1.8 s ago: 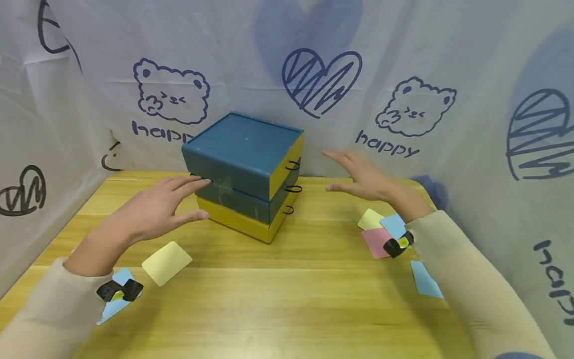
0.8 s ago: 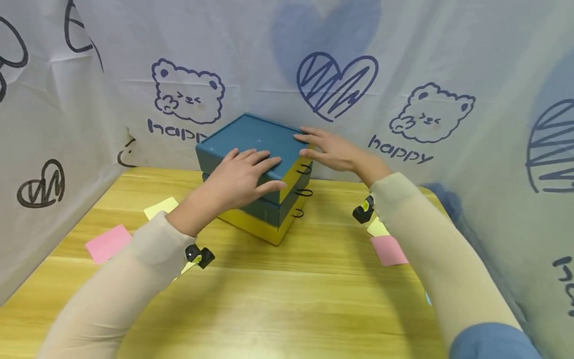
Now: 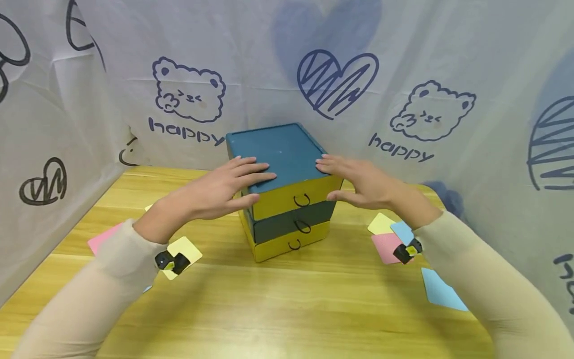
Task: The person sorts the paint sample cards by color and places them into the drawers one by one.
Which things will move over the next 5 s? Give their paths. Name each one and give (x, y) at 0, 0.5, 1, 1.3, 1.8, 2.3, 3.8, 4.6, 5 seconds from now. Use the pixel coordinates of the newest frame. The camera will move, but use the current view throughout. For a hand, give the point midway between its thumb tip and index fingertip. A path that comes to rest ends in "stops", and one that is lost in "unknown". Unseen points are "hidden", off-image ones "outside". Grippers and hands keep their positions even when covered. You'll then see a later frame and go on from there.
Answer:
blue and yellow drawer cabinet: (283, 187) (297, 190) (302, 183) (303, 176) stops
yellow drawer with loop handle: (297, 197) (299, 206) (302, 194) (304, 183) (305, 181) (305, 181) (307, 206) (307, 213) (307, 213)
blue drawer with loop handle: (294, 222) (296, 231) (299, 219) (302, 209) (300, 206) (300, 206) hidden hidden hidden
left hand: (268, 187) (270, 185) (272, 173) (277, 166) (281, 154) stops
right hand: (318, 183) (332, 194) (333, 182) (332, 171) (331, 175) (306, 192) (298, 222) (331, 254) (376, 238)

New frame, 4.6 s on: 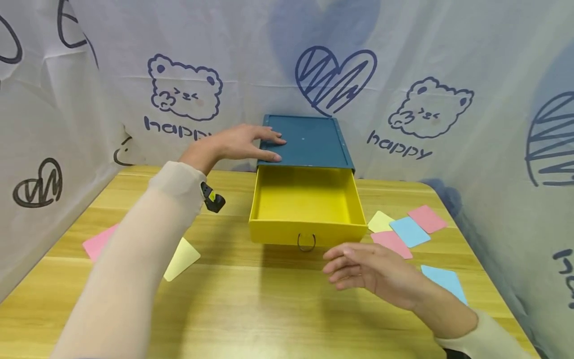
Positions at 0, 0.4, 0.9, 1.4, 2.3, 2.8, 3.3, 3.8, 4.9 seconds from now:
pink paint sample card: (391, 243) (391, 243) (391, 243) (391, 247) (389, 231) (384, 202) (351, 189) (319, 191) (300, 207)
right hand: (333, 251) (377, 235) (387, 242) (381, 245) (378, 230) (376, 205) (342, 194) (312, 195) (350, 187)

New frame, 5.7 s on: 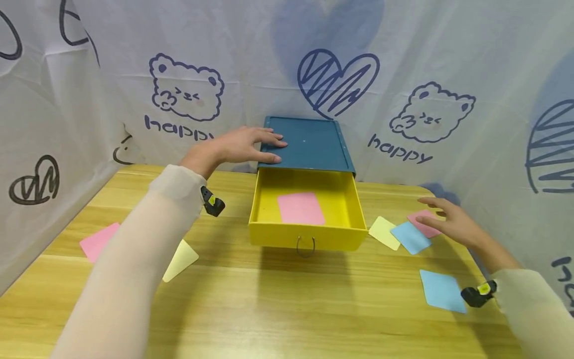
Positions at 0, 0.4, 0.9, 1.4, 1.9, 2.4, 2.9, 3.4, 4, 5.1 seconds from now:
pink paint sample card: (426, 223) (426, 223) (428, 223) (426, 221) (426, 220) (425, 212) (420, 197) (408, 188) (352, 193) (322, 213)
right hand: (409, 207) (418, 216) (416, 214) (413, 218) (415, 217) (415, 211) (410, 197) (396, 192) (348, 198) (336, 162)

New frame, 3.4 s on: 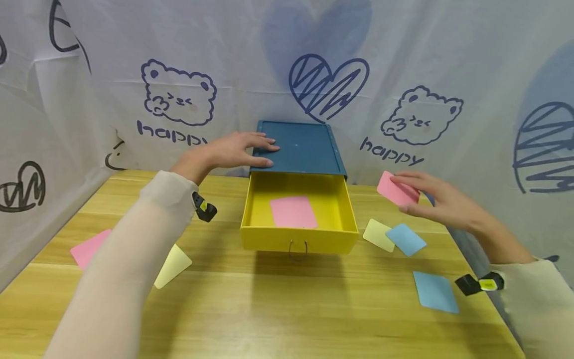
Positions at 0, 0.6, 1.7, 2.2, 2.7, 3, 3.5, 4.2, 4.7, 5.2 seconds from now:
pink paint sample card: (397, 189) (343, 194) (315, 215) stops
pink paint sample card: (90, 248) (90, 248) (90, 248) (90, 248) (90, 248) (90, 248) (90, 248) (90, 248) (104, 253) (106, 258)
right hand: (387, 194) (339, 200) (328, 164) (317, 165) unknown

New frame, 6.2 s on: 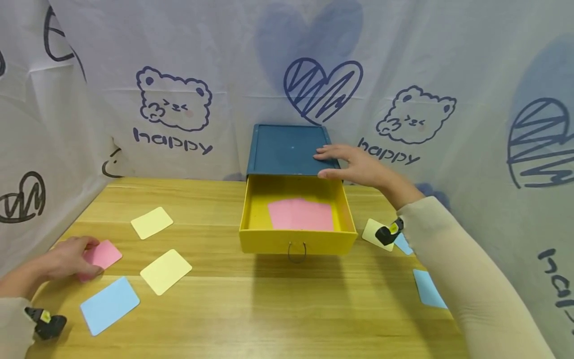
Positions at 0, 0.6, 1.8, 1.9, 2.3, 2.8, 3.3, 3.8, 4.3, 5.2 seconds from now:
pink paint sample card: (100, 257) (100, 257) (113, 258) (111, 256) (104, 252) (115, 233) (160, 208) (227, 198) (274, 198) (282, 217)
left hand: (107, 253) (111, 254) (115, 254) (114, 254) (116, 251) (126, 233) (170, 210) (230, 202) (268, 205) (275, 209)

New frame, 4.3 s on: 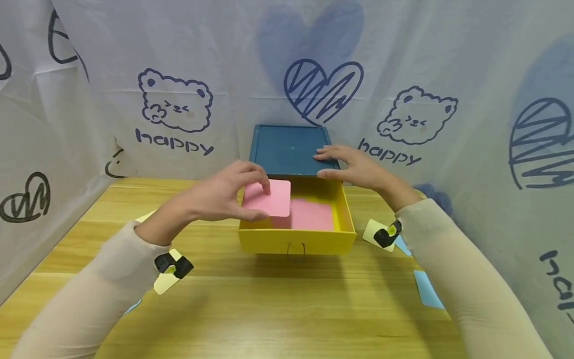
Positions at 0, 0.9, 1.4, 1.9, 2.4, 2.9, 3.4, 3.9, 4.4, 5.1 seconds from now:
yellow drawer with loop handle: (297, 219) (297, 219) (297, 219) (297, 219) (297, 219) (299, 210) (295, 194) (295, 189) stops
pink paint sample card: (267, 198) (276, 217) (276, 217) (276, 217) (276, 217) (276, 217) hidden hidden hidden hidden
left hand: (267, 206) (273, 210) (274, 249) (298, 280) (309, 249) (309, 226) (303, 197) (305, 192) (303, 225) (300, 217)

